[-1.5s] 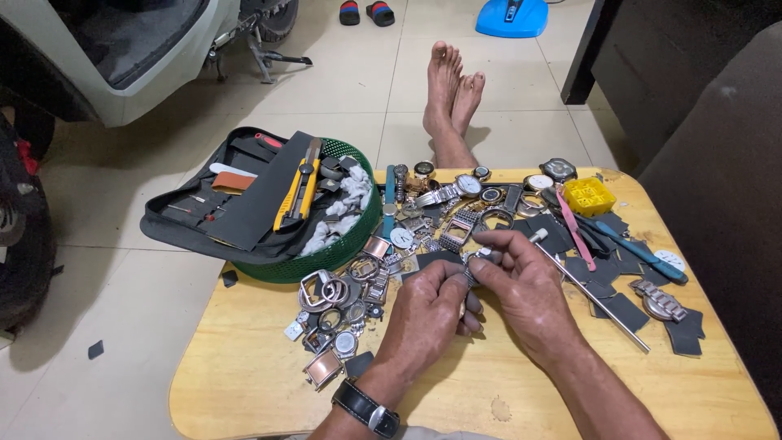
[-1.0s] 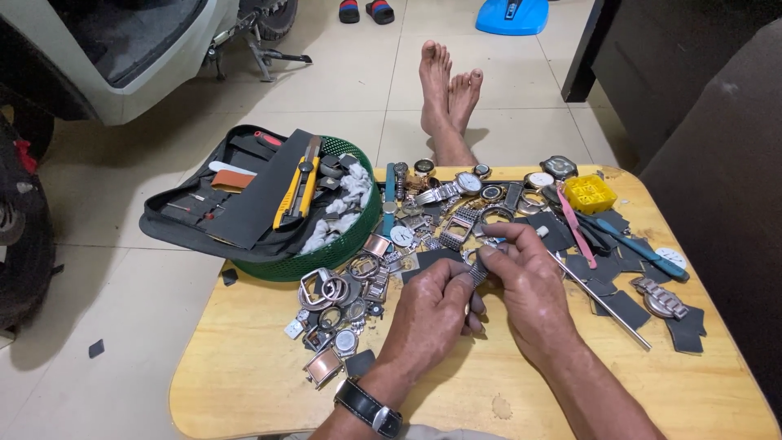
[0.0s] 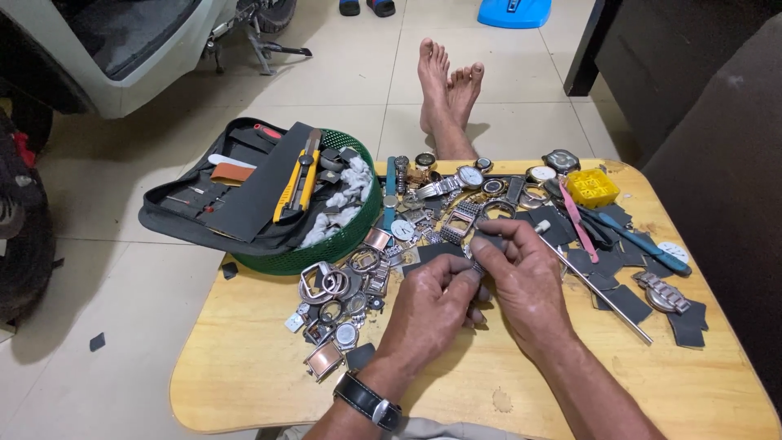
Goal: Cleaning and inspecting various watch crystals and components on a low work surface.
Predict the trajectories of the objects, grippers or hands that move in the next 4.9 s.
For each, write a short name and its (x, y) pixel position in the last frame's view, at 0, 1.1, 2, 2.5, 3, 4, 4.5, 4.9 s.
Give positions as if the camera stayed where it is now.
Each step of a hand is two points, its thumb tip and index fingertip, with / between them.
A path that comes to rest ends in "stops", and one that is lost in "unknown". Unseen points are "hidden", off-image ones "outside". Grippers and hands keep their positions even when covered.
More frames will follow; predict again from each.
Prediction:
metal watch case with linked band: (477, 273) (470, 269) (477, 272) (459, 273) (462, 269) (450, 275) stops
small dark sandpaper piece: (487, 242) hidden hidden hidden hidden (455, 256) stops
left hand: (474, 278)/(485, 282) (464, 271)/(477, 270) (473, 282)/(483, 291) (457, 265)/(469, 265) (462, 272)/(471, 261) (458, 286)/(453, 240) (457, 286)/(456, 244) (462, 279)/(458, 246)
right hand: (476, 248)/(478, 227) (474, 249)/(472, 232) (476, 241)/(475, 223) (468, 258)/(464, 246) (470, 249)/(473, 234) (469, 255)/(474, 232) (470, 260)/(471, 231) (470, 256)/(456, 235)

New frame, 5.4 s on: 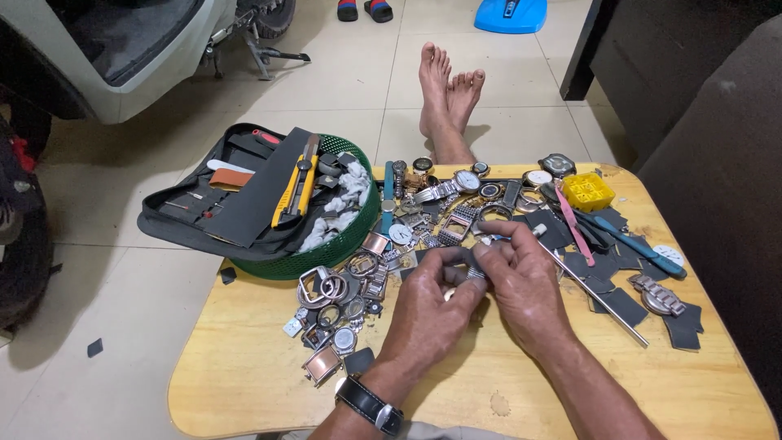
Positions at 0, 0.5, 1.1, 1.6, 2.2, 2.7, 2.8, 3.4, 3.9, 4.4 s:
metal watch case with linked band: (470, 279) (472, 275) (473, 274) (447, 265) (456, 281) (453, 280) (456, 279) (453, 278) (459, 280) (457, 283)
small dark sandpaper piece: (473, 258) (471, 261) (474, 255) (466, 263) (465, 266) (463, 270) (469, 271) (460, 269) (471, 269) (470, 268)
left hand: (477, 286)/(470, 258) (467, 280)/(472, 283) (467, 285)/(477, 284) (446, 276)/(456, 251) (470, 290)/(474, 270) (467, 291)/(475, 268) (468, 290)/(473, 264) (458, 291)/(453, 243) (458, 290)/(451, 243) (456, 300)/(447, 243)
right hand: (479, 252)/(482, 225) (477, 253)/(480, 230) (483, 247)/(483, 232) (473, 263)/(469, 244) (469, 263)/(475, 256) (466, 264)/(475, 262) (473, 260)/(482, 260) (464, 267)/(471, 264) (474, 261)/(483, 257) (474, 261)/(483, 257)

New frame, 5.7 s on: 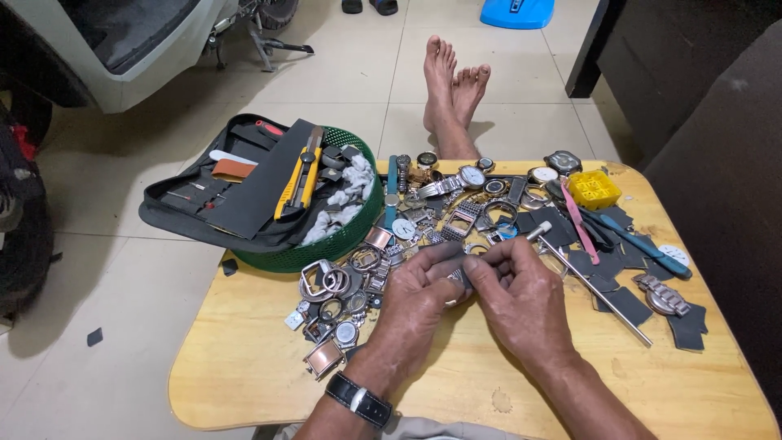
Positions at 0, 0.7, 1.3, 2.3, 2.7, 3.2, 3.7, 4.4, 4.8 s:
metal watch case with linked band: (457, 282) (452, 282) (452, 283) (453, 280) (450, 283) (454, 281) (456, 275) (489, 274) (478, 277)
small dark sandpaper piece: (466, 276) (464, 277) (465, 277) (464, 270) (462, 273) (468, 270) (477, 258) (489, 254) (479, 266)
left hand: (461, 294)/(458, 246) (455, 286)/(448, 241) (455, 286)/(451, 240) (453, 286)/(447, 240) (455, 285)/(448, 242) (453, 286)/(447, 241) (448, 287)/(452, 240) (489, 288)/(479, 262) (478, 282)/(481, 289)
right hand: (471, 268)/(480, 268) (473, 270)/(484, 272) (473, 268)/(482, 270) (472, 261)/(471, 246) (469, 265)/(472, 254) (472, 263)/(482, 243) (482, 255)/(482, 239) (496, 254)/(501, 236) (485, 264)/(477, 239)

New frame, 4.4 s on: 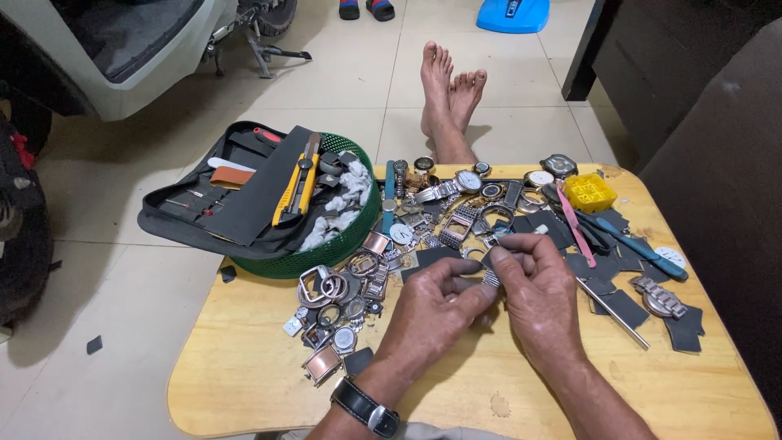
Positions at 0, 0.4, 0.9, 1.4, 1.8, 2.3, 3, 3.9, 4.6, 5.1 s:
metal watch case with linked band: (489, 280) (478, 283) (477, 284) (478, 290) (475, 288) (475, 288) (475, 290) (482, 290) (477, 294) (481, 287)
small dark sandpaper piece: (489, 260) (479, 272) (485, 284) (476, 270) (478, 275) (475, 267) (474, 273) (484, 268) (473, 270) (477, 265)
left hand: (489, 295)/(478, 268) (478, 288)/(481, 295) (468, 285)/(478, 286) (470, 290)/(481, 292) (467, 287)/(479, 285) (471, 287)/(481, 288) (468, 287)/(478, 289) (482, 296)/(487, 304) (473, 293)/(486, 305) (484, 304)/(491, 294)
right hand: (496, 260)/(500, 242) (485, 270)/(476, 245) (487, 275)/(473, 254) (479, 264)/(481, 242) (482, 271)/(478, 242) (482, 259)/(478, 243) (477, 265)/(480, 245) (487, 262)/(494, 233) (473, 265)/(470, 253) (480, 251)/(493, 248)

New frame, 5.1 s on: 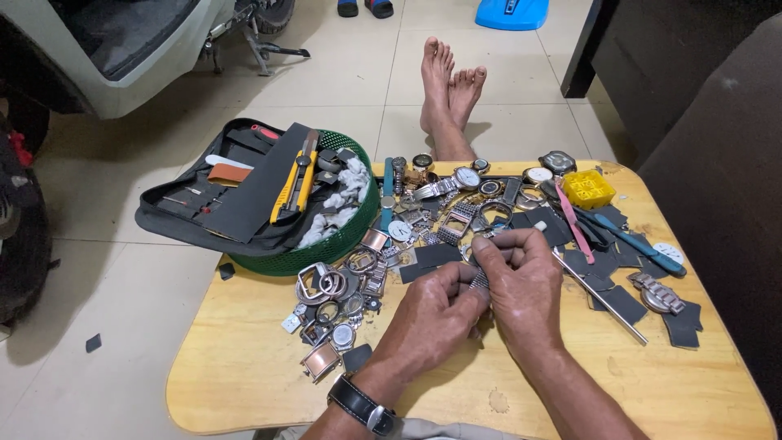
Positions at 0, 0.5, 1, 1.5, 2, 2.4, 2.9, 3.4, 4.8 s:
left hand: (482, 299)/(489, 289) (479, 289)/(484, 297) (468, 279)/(477, 287) (465, 279)/(479, 284) (462, 277)/(477, 283) (465, 283)/(476, 296) (467, 282)/(481, 292) (475, 286)/(487, 287) (469, 284)/(479, 291)
right hand: (478, 247)/(491, 243) (477, 254)/(485, 230) (476, 261)/(479, 233) (473, 259)/(470, 239) (472, 270)/(476, 236) (468, 257)/(467, 245) (474, 253)/(473, 231) (478, 255)/(487, 235) (473, 266)/(478, 234)

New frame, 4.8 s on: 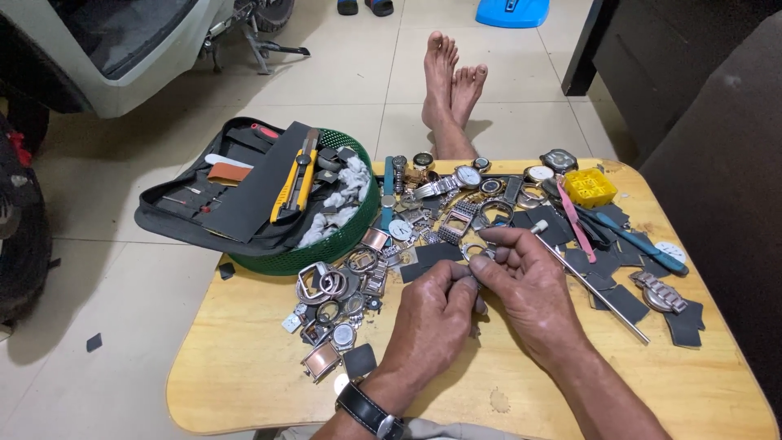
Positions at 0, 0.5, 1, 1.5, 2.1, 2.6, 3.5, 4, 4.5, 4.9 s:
metal watch case with linked band: (475, 282) (482, 282) (475, 287) (482, 281) (474, 287) (474, 291) (479, 283) (468, 282) (459, 286) (455, 284)
left hand: (472, 284)/(482, 292) (475, 292)/(488, 299) (468, 282)/(483, 287) (474, 285)/(489, 283) (466, 280)/(483, 280) (465, 285)/(485, 282) (473, 288)/(487, 288) (474, 282)/(485, 270) (475, 295)/(483, 274) (472, 291)/(485, 283)
right hand: (476, 266)/(481, 234) (480, 255)/(489, 241) (475, 270)/(483, 233) (483, 251)/(489, 237) (478, 272)/(481, 231) (473, 273)/(473, 241) (476, 262)/(479, 244) (473, 268)/(472, 253) (471, 268)/(477, 248) (464, 276)/(466, 250)

